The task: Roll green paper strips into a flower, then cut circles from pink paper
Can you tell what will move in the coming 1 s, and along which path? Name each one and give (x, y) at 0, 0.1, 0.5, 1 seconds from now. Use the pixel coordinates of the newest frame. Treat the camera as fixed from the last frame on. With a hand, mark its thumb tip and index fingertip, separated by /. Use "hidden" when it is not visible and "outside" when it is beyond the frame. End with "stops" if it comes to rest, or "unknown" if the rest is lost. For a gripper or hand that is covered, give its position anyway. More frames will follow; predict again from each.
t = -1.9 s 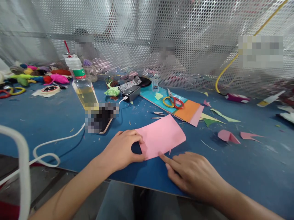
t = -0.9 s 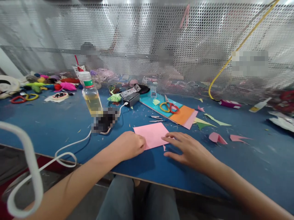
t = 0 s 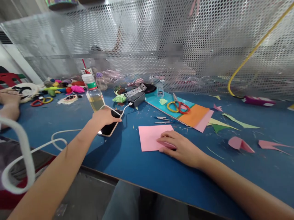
left hand: (123, 119)/(111, 113) (122, 120)/(110, 114) (104, 128)/(107, 122) (110, 125)/(106, 120)

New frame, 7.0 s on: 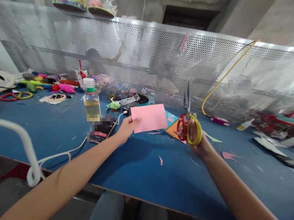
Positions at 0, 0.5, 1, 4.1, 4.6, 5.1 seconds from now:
pink paper sheet with drawn circle: (149, 118) (168, 65) (174, 88) (166, 105) stops
scissors with red and yellow handles: (188, 119) (183, 139) (176, 146) hidden (178, 149) (178, 149)
left hand: (142, 118)/(143, 118) (147, 80)/(145, 79) (157, 101)/(153, 100) (168, 124)/(165, 126) (169, 129)/(164, 133) (169, 128)/(164, 136)
right hand: (191, 118)/(179, 121) (187, 149)/(168, 137) (185, 171)/(161, 144) unknown

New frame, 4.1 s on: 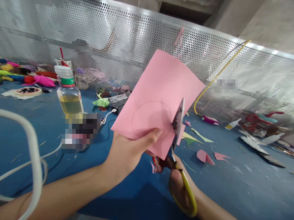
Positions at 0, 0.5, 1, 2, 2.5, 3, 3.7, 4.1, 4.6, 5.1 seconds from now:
pink paper sheet with drawn circle: (158, 103) (159, 103) (158, 105) (158, 102) (157, 103) (158, 103) (158, 103) (157, 104) (159, 100) (166, 111)
scissors with red and yellow handles: hidden (173, 159) (172, 160) (172, 147) (171, 149) (172, 150) (171, 147) (170, 148) (171, 146) (176, 148)
left hand: (162, 128)/(157, 130) (162, 134)/(155, 140) (162, 133)/(155, 143) (162, 125)/(148, 107) (158, 124)/(144, 104) (157, 117)/(146, 100) (154, 118)/(141, 98) (150, 116)/(142, 106) (152, 120)/(148, 115) (159, 128)/(157, 123)

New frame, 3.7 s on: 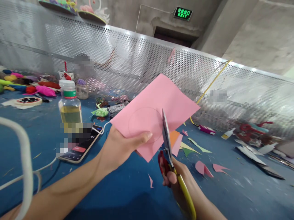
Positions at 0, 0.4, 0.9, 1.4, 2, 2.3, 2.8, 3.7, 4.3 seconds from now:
pink paper sheet with drawn circle: (155, 116) (154, 117) (155, 113) (162, 124) (161, 123) (160, 123) (160, 122) (157, 119) (157, 118)
scissors with red and yellow handles: (169, 159) (168, 159) (169, 158) (174, 160) (174, 161) (173, 160) (173, 160) (172, 160) (171, 158)
left hand: (152, 130)/(139, 111) (147, 128)/(140, 118) (150, 132)/(146, 127) (156, 140)/(154, 135) (154, 138)/(153, 139) (152, 136)/(151, 139) (150, 133)/(146, 143) (146, 129)/(142, 136) (142, 124)/(140, 125)
right hand: (172, 172)/(162, 168) (171, 169)/(163, 168) (175, 180)/(159, 166) (180, 186)/(158, 164) (181, 182)/(161, 166) (185, 183)/(163, 167) (185, 185)/(164, 168) (179, 181)/(165, 171) (174, 174)/(166, 169)

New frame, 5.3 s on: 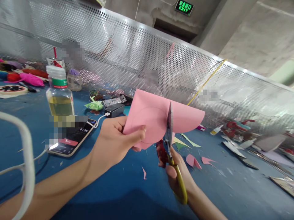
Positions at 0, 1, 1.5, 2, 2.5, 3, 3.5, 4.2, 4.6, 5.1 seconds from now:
pink paper sheet with drawn circle: (158, 118) (154, 117) (153, 116) (149, 115) (148, 114) (153, 120) (149, 118) (144, 116) (148, 118) (145, 118)
left hand: (148, 129)/(138, 139) (142, 122)/(136, 131) (142, 119)/(136, 129) (138, 116)/(130, 121) (136, 115)/(128, 122) (142, 122)/(132, 131) (141, 120)/(136, 122) (137, 114)/(135, 116) (140, 123)/(136, 126) (140, 116)/(138, 119)
right hand: (173, 173)/(156, 152) (170, 167)/(158, 159) (170, 167)/(157, 159) (166, 165)/(158, 162) (169, 169)/(156, 160) (174, 174)/(157, 159) (173, 170)/(156, 159) (169, 170)/(158, 163) (172, 174)/(155, 158) (170, 171)/(158, 165)

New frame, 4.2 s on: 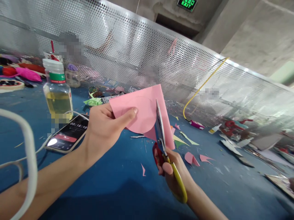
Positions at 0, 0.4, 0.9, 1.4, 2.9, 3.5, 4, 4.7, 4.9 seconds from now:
pink paper sheet with drawn circle: (145, 112) (148, 115) (146, 114) (144, 114) (140, 113) (142, 114) (142, 116) (134, 115) (137, 116)
scissors with red and yellow handles: (164, 151) (164, 151) (164, 151) (162, 152) (159, 152) (159, 153) (161, 153) (157, 155) (159, 155)
left hand: (138, 110)/(135, 112) (140, 119)/(136, 122) (140, 113)/(138, 116) (138, 110)/(134, 118) (137, 107)/(131, 117) (134, 107)/(131, 117) (134, 110)/(124, 126) (129, 106)/(118, 123) (131, 107)/(121, 124)
right hand: (169, 167)/(157, 160) (171, 170)/(154, 155) (169, 168)/(157, 162) (170, 171)/(153, 158) (161, 168)/(157, 168) (160, 167)/(155, 167) (164, 170)/(152, 159) (164, 169)/(150, 162) (169, 167)/(152, 163)

